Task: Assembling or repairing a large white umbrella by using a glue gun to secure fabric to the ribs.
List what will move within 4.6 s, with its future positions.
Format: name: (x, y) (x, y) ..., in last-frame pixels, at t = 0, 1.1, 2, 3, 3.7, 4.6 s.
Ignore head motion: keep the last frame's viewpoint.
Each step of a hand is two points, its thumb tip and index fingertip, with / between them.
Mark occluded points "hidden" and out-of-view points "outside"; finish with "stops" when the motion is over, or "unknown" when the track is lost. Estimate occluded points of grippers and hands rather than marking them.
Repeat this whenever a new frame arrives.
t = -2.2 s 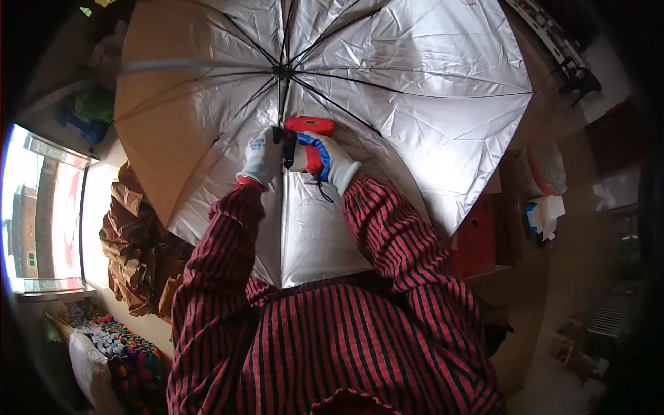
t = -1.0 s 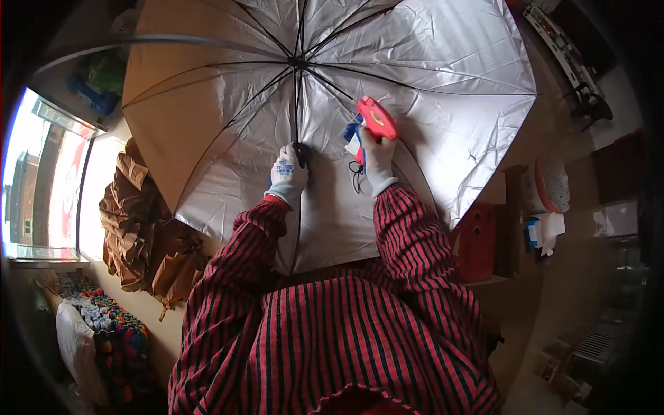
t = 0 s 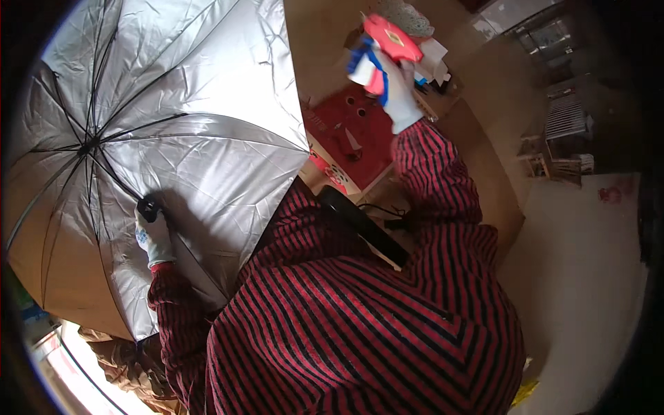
red tagging gun with yellow label: (390, 44) (382, 136) hidden (366, 140) stops
red tagging gun with white label: (349, 147) (349, 147) (365, 88) (173, 193) stops
left hand: (157, 210)/(144, 203) (153, 221)/(142, 211) (151, 211)/(142, 209) (150, 203)/(146, 201) (149, 190)/(145, 196) (147, 194)/(149, 200)
right hand: (372, 57)/(369, 47) (368, 132)/(382, 119) (358, 97)/(356, 91) (176, 202)/(176, 200) (170, 214)/(174, 217) (171, 211)/(172, 214)

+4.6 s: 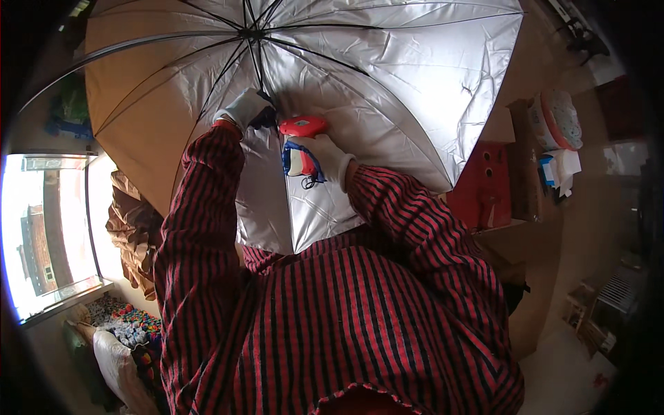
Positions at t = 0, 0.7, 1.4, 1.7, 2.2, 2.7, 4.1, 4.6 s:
red tagging gun with white label: (302, 130) (302, 128) (316, 93) (308, 102) (290, 134) (291, 136) (309, 102) (299, 119)
left hand: (273, 111)/(270, 117) (275, 110)/(272, 119) (262, 102)/(242, 92) (269, 112)/(259, 109) (266, 115)/(259, 117) (266, 113)/(261, 117) (256, 103)/(241, 98) (269, 99)/(263, 107)
right hand: (290, 141)/(288, 143) (292, 134)/(291, 140) (309, 107)/(307, 100) (301, 117)/(300, 110) (277, 144)/(282, 150) (280, 148)/(284, 155) (296, 115)/(298, 112) (287, 130)/(289, 134)

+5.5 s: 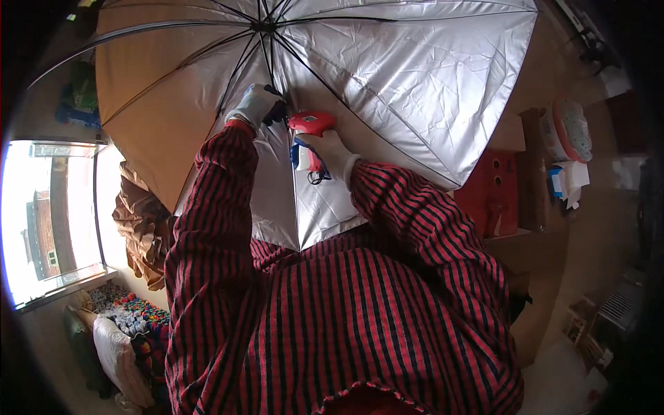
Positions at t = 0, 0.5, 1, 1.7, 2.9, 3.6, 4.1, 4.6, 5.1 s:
open silver-lined umbrella: (267, 28) (262, 28) (269, 26) (272, 23) (268, 25) (288, 16) (281, 15) (288, 10) (288, 10)
red tagging gun with white label: (311, 126) (310, 125) (308, 124) (322, 103) (323, 119) (325, 101) (334, 99) (323, 111) (297, 112)
left hand: (284, 104)/(281, 111) (282, 105)/(279, 112) (277, 99)/(275, 103) (292, 86)/(279, 91) (294, 93)/(293, 102) (249, 75)/(234, 68) (291, 90)/(289, 95) (288, 133)/(290, 127) (186, 225)/(172, 206)
right hand: (300, 135)/(300, 136) (301, 133)/(300, 135) (301, 131)/(298, 134) (308, 115)/(309, 115) (314, 120)/(309, 127) (312, 114)/(311, 109) (318, 114)/(317, 114) (315, 124)/(316, 114) (293, 124)/(288, 123)

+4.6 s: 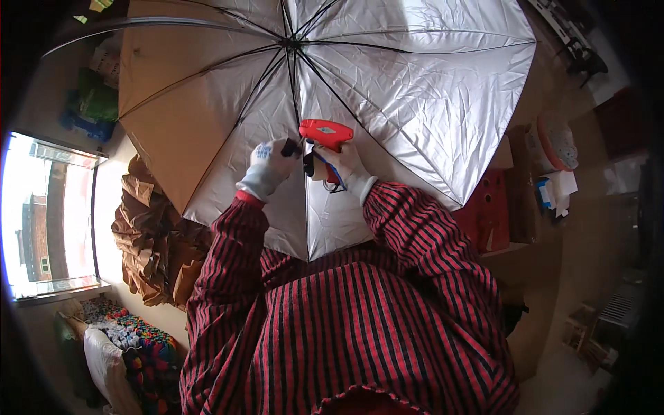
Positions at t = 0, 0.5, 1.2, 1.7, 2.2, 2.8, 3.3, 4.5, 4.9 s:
red tagging gun with white label: (326, 135) (303, 134) (283, 164) (248, 175) (267, 167) (328, 183) (337, 189) (346, 192) (346, 191)
clear plastic fastener strip: hidden hidden hidden hidden hidden (516, 124) (364, 140) (352, 118) (353, 117)
left hand: (294, 154)/(295, 149) (193, 236)/(180, 217) (279, 158)/(302, 139) (241, 163)/(266, 152) (266, 158)/(283, 150) (341, 201)/(348, 175) (356, 216)/(350, 185) (362, 224)/(357, 190) (363, 221)/(357, 189)
right hand: (318, 147)/(319, 138) (299, 146)/(294, 145) (338, 208)/(337, 169) (550, 178)/(560, 180) (551, 182)/(552, 185) (513, 141)/(499, 123) (373, 130)/(356, 114) (345, 133)/(353, 126) (346, 135)/(354, 129)

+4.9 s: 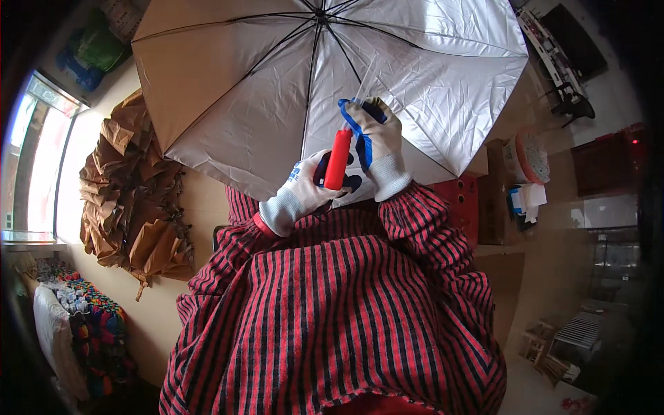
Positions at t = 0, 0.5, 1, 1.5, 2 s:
clear plastic fastener strip: (361, 91) (362, 98) (370, 113) stops
left hand: (352, 191)/(348, 161) (346, 180)/(332, 152) (346, 181)/(331, 151) (344, 188)/(342, 160) (344, 188)/(339, 161)
right hand: (351, 106)/(358, 103) (352, 115)/(358, 97) (363, 119)/(357, 108) (357, 115)/(351, 112) (353, 126)/(349, 122)

